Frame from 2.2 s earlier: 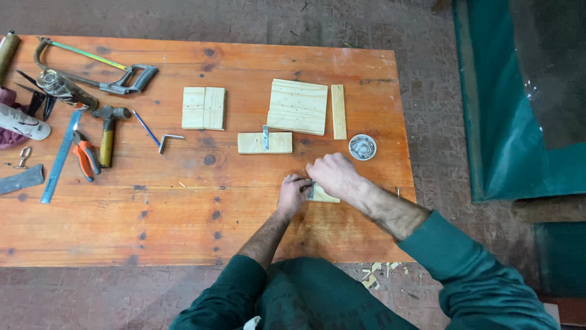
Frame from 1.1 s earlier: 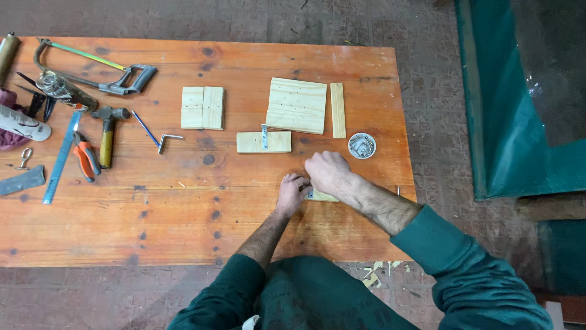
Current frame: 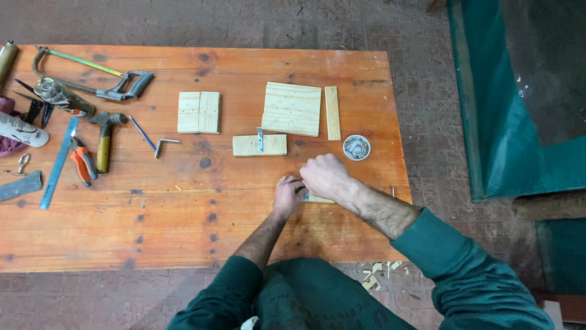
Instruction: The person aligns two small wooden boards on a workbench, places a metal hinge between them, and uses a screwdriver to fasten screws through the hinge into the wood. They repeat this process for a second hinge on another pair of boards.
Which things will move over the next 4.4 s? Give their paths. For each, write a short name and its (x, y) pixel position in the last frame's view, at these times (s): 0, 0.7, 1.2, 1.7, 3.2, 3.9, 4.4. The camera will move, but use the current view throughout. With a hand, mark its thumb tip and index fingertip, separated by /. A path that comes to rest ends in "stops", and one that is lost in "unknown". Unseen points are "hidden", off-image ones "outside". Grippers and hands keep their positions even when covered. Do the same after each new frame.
right hand: (309, 181)/(314, 177) (309, 187)/(307, 176) (307, 179)/(309, 177) (309, 184)/(309, 179) (301, 181)/(303, 186) (305, 179)/(307, 185) (300, 184)/(303, 190)

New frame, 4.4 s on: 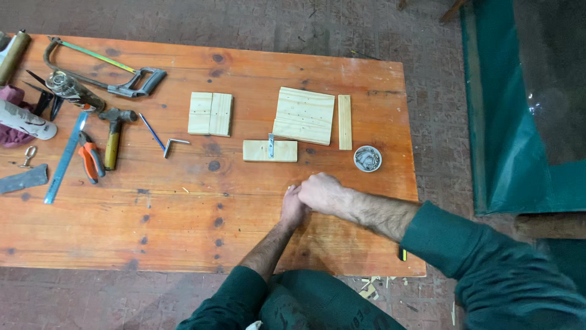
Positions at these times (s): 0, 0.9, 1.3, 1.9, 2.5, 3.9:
right hand: (310, 196)/(312, 201) (308, 194)/(307, 197) (311, 195)/(314, 200) (322, 192)/(324, 198) (324, 189)/(323, 191) (362, 189)/(361, 181)

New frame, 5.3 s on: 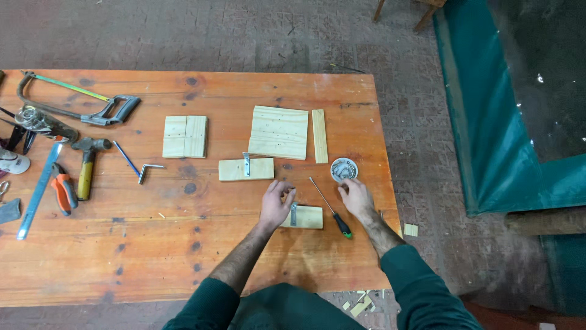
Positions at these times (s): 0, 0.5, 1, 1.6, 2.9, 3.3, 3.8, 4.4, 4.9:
screwdriver with black and green handle: (334, 213) (334, 213) (334, 213) (334, 213) (334, 213) (334, 213) (331, 217) (332, 209) (293, 232)
left hand: (295, 190)/(293, 188) (296, 187)/(296, 186) (288, 194)/(287, 193) (285, 223)/(285, 218) (292, 228)/(293, 221) stops
right hand: (339, 188)/(340, 186) (335, 172)/(334, 172) (336, 173)/(335, 173) (312, 216)/(311, 211) (294, 223)/(296, 220) (294, 221)/(295, 218) (335, 226)/(346, 214) (339, 208)/(341, 197) (309, 225)/(304, 219)

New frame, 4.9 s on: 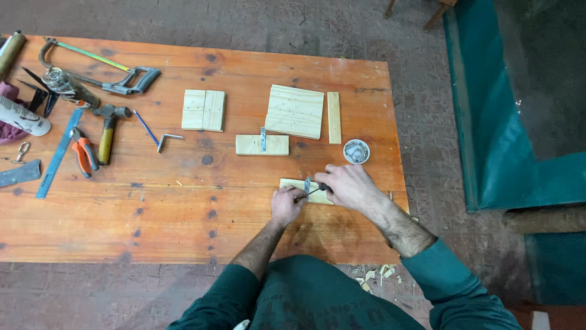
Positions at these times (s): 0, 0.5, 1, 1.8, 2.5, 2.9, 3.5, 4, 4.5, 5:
screwdriver with black and green handle: (321, 187) (319, 188) (310, 191) (308, 192) (310, 188) (311, 189) (317, 187) (315, 188) (313, 189) (318, 186)
right hand: (329, 191)/(324, 186) (326, 193)/(323, 186) (313, 189)/(321, 184) (312, 187)/(307, 173) (315, 180)/(313, 165) (312, 176)/(320, 171) (320, 179)/(324, 175) (321, 183)/(319, 177) (321, 181)/(315, 171) (326, 182)/(326, 177)

